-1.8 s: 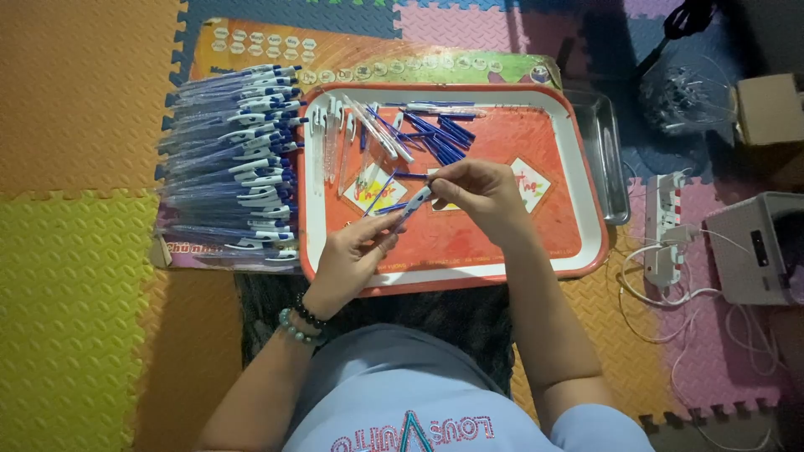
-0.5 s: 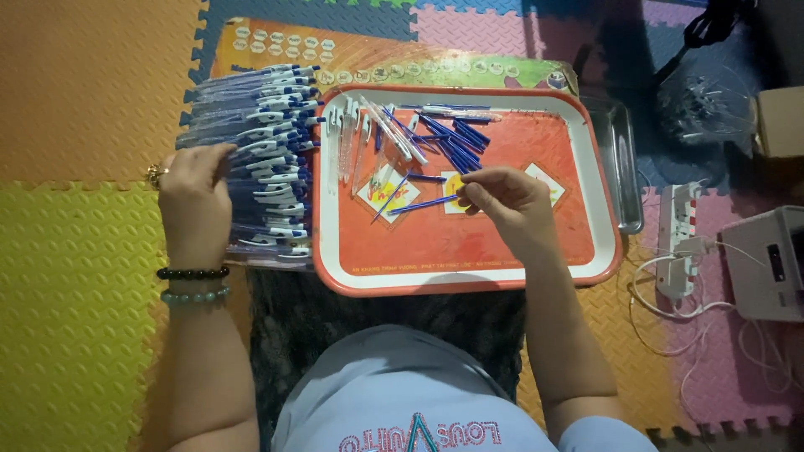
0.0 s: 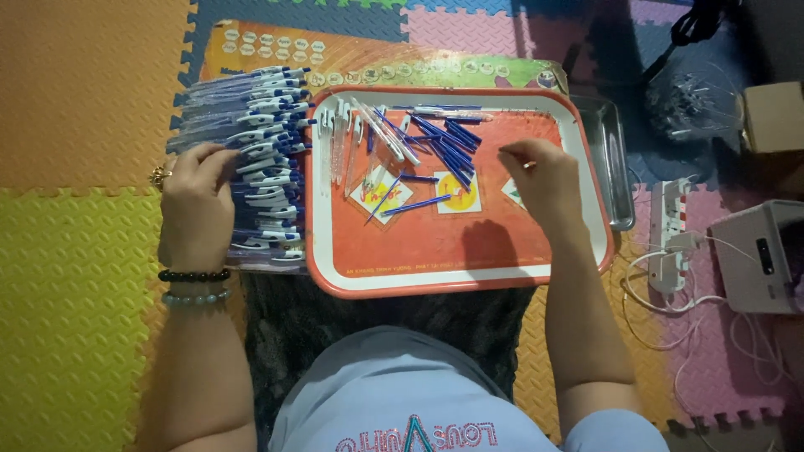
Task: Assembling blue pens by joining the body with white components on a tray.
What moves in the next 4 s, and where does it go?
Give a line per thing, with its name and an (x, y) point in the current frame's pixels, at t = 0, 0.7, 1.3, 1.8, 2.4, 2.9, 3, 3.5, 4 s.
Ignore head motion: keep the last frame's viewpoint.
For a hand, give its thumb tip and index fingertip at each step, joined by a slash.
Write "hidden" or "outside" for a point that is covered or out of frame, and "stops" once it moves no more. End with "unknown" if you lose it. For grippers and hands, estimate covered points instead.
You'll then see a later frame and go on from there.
clear pen barrel with white clip: (378, 131) (378, 128) (369, 141) (380, 168) (399, 199) (399, 219) (400, 218) (398, 201) (402, 194)
left hand: (225, 172)/(234, 151) (380, 154)/(408, 143) (384, 169)/(393, 167) (387, 176)/(393, 149) (403, 217)/(402, 178) (404, 235)/(403, 203) (404, 234)/(405, 207) (408, 224)/(406, 212) (420, 218)/(415, 204)
right hand: (498, 154)/(504, 150) (550, 128)/(548, 120) (533, 124)/(528, 121) (501, 150)/(500, 139) (506, 153)/(505, 149) (506, 158)/(505, 149) (504, 158)/(508, 146) (476, 185)/(473, 170) (431, 223)/(428, 214)

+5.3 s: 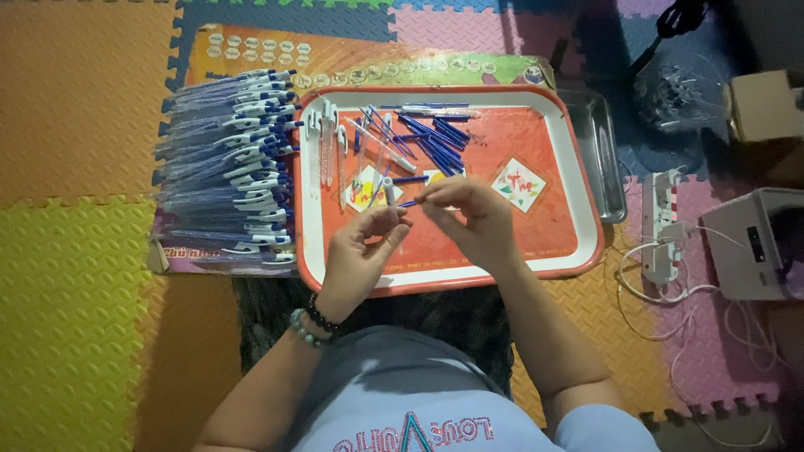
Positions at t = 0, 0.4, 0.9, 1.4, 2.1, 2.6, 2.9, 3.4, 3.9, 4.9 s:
clear pen barrel with white clip: (392, 205) (405, 221) (368, 211) (373, 208) (381, 209) (396, 221) (399, 226) (394, 222) (383, 212) (384, 216)
thin blue ink refill: (407, 203) (407, 203) (407, 203) (410, 199) (421, 206) (474, 183) (460, 194) (415, 199) hidden hidden
short blue pen plunger: (410, 180) (410, 180) (410, 180) (410, 180) (410, 180) (410, 180) (410, 180) (410, 180) (409, 180) (431, 168)
left hand: (408, 225)/(404, 212) (413, 235)/(413, 219) (378, 229)/(377, 210) (377, 229)/(366, 200) (384, 233)/(379, 207) (392, 241)/(395, 215) (392, 245)/(400, 221) (390, 240)/(393, 213) (380, 235)/(378, 207) (383, 238)/(385, 211)
right hand: (424, 208)/(427, 201) (418, 196)/(420, 182) (433, 195)/(433, 190) (438, 195)/(445, 190) (458, 197)/(459, 189) (529, 162)/(527, 162) (504, 169)/(505, 167) (424, 179)/(410, 172) (412, 184)/(409, 178) (422, 192)/(432, 138)

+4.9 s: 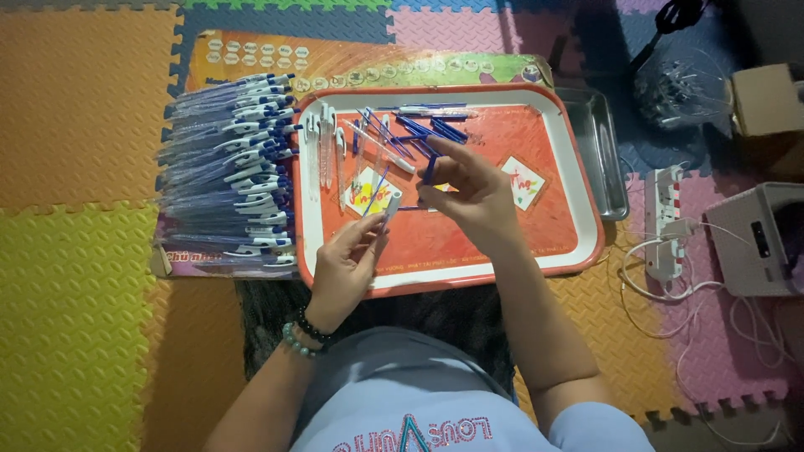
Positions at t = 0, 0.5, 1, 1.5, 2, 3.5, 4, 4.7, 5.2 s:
clear pen barrel with white clip: (384, 217) (394, 222) stops
short blue pen plunger: (430, 169) (426, 180) (420, 189) (423, 193) (424, 192) (429, 178) (429, 185) (428, 191) (429, 194)
right hand: (421, 193)/(430, 140) (429, 179)/(437, 155) (430, 180)/(426, 166) (431, 178)/(435, 168) (435, 183)/(427, 169) (442, 164)/(439, 154) (436, 167)/(445, 162) (431, 173)/(442, 175) (434, 175)/(444, 177)

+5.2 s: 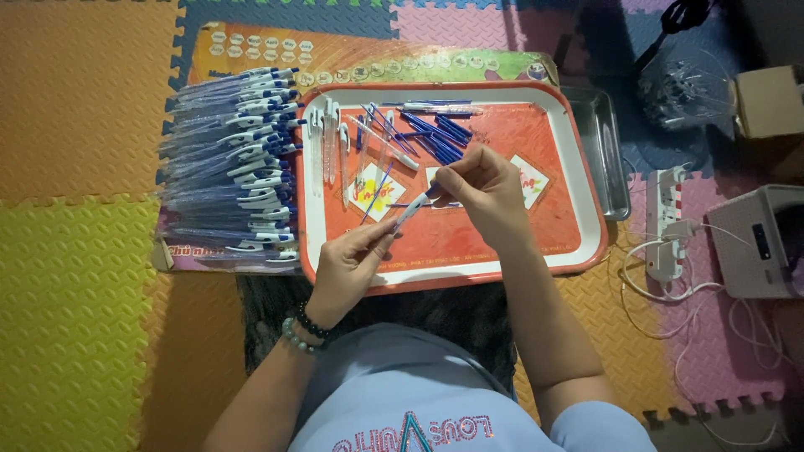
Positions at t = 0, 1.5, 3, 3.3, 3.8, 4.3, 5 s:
clear pen barrel with white clip: (403, 218) (352, 210) hidden hidden hidden hidden hidden
clear pen barrel with white clip: (344, 153) (344, 153) (343, 153) (352, 161) (402, 196) (418, 223) (422, 223)
left hand: (389, 239)/(397, 219) (331, 222)/(342, 203) (357, 196)/(349, 187) (342, 197)/(338, 180) (392, 233)/(398, 222) (402, 249)/(412, 227) (400, 250)/(413, 231)
right hand: (439, 172)/(449, 174) (451, 181)/(446, 175) (451, 215)/(451, 212) (563, 174)/(565, 169) (528, 191)/(531, 185) (458, 175)/(466, 162) (449, 187)/(452, 177)

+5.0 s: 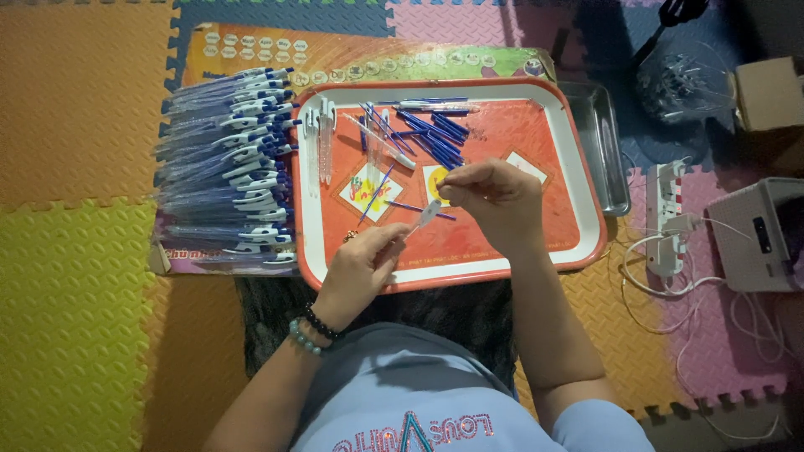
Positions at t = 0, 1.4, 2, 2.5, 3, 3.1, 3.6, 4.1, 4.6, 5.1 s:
clear pen barrel with white clip: (418, 222) (406, 214) (414, 220) (413, 215) (406, 208) (407, 209) (407, 202) (417, 192) (418, 192) (412, 190)
thin blue ink refill: (421, 211) (504, 198) (486, 171) (420, 206) (407, 206) (409, 206) (407, 202) (417, 192) (419, 192) (413, 190)
left hand: (397, 250)/(410, 231) (389, 247)/(405, 217) (391, 254)/(410, 226) (392, 249)/(408, 220) (392, 243)/(402, 215) (392, 244)/(403, 216) (392, 243)/(401, 209) (394, 248)/(386, 199) (391, 246)/(379, 199) (390, 243)/(378, 200)
right hand: (444, 186)/(448, 176) (538, 161)/(550, 156) (537, 135)/(557, 133) (439, 183)/(440, 158) (461, 155)/(458, 146) (435, 178)/(430, 163) (429, 165)/(423, 158) (446, 139)/(442, 145) (457, 129)/(450, 138) (443, 152)/(433, 147)

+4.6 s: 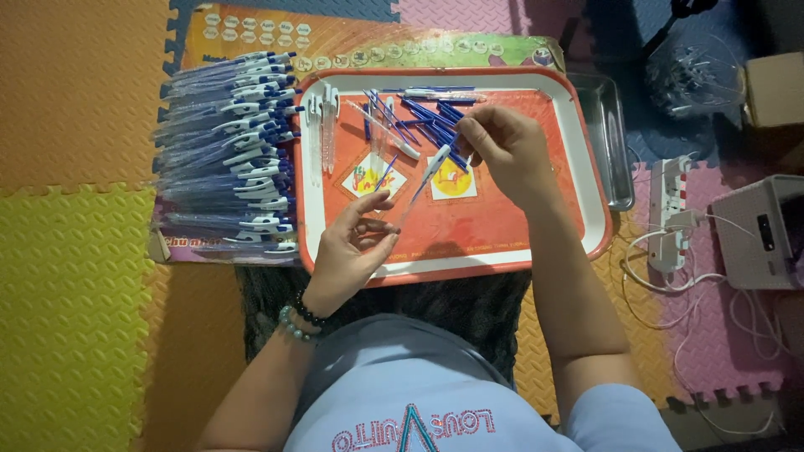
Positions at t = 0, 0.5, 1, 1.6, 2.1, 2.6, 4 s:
clear pen barrel with white clip: (423, 183) (417, 181) (415, 189) (387, 189) (390, 191) (392, 193) (412, 205)
short blue pen plunger: hidden hidden hidden hidden hidden (457, 129) (452, 177)
left hand: (395, 238)/(383, 189) (393, 235)/(382, 190) (399, 235)/(398, 199) (393, 231)/(390, 205) (393, 230)/(391, 203) (394, 231)/(391, 205) (394, 231)/(406, 208)
right hand: (465, 119)/(458, 128) (449, 142)/(440, 137) (432, 163)/(429, 147) (474, 100)/(472, 100) (452, 115)/(452, 109) (463, 134)/(462, 129) (458, 171)/(456, 165)

